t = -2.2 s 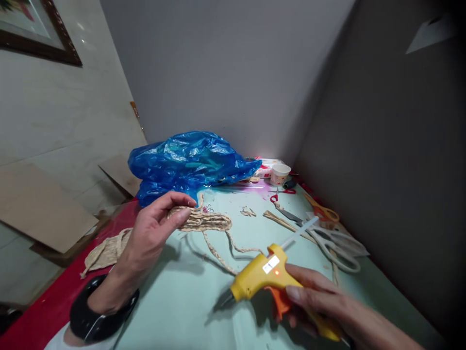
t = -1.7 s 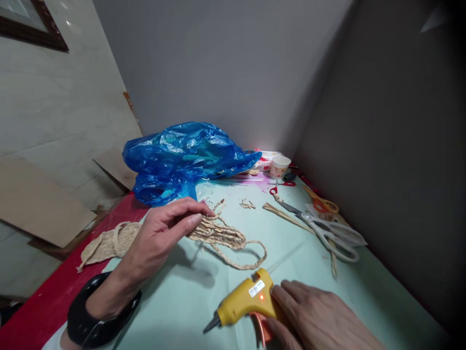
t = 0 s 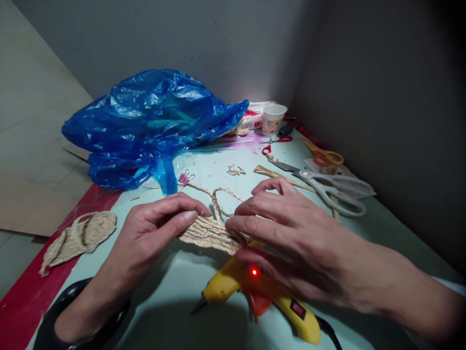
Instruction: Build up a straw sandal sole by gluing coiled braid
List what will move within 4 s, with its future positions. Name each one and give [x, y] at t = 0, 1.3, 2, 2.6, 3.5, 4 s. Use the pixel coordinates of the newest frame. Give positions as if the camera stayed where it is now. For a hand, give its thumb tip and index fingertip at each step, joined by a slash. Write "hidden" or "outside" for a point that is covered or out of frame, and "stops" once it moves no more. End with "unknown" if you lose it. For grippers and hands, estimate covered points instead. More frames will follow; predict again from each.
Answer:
coiled straw sole with trailing braid: [210, 235] [213, 237] [209, 238] [210, 249] [202, 236] [208, 229]
left hand: [197, 211]/[207, 218] [209, 222]/[220, 224] [218, 229]/[224, 224] [217, 239]/[226, 239] [207, 226]/[222, 222] [209, 216]/[224, 208]
right hand: [245, 251]/[241, 245] [248, 237]/[232, 220] [246, 237]/[231, 214] [252, 226]/[232, 223] [251, 211]/[243, 188] [229, 224]/[238, 187]

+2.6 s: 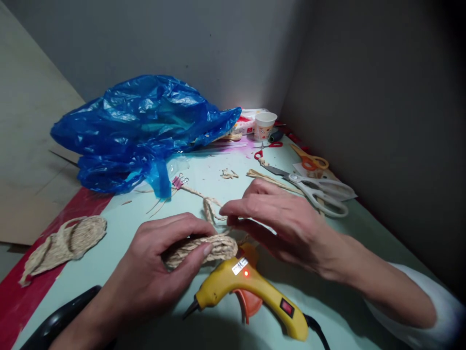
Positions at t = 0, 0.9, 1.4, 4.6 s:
coiled straw sole with trailing braid: [202, 251] [194, 238] [200, 231] [220, 244]
left hand: [209, 241]/[217, 241] [200, 228]/[214, 224] [202, 218]/[216, 211] [196, 320]/[207, 252]
right hand: [243, 227]/[223, 224] [242, 213]/[234, 191] [220, 226]/[230, 190] [280, 208]/[273, 193]

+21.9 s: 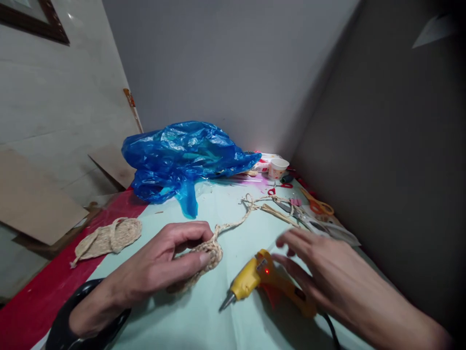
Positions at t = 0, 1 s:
left hand: [214, 251]/[203, 267] [222, 245]/[225, 255]
right hand: [272, 255]/[276, 260] [260, 237]/[244, 231]

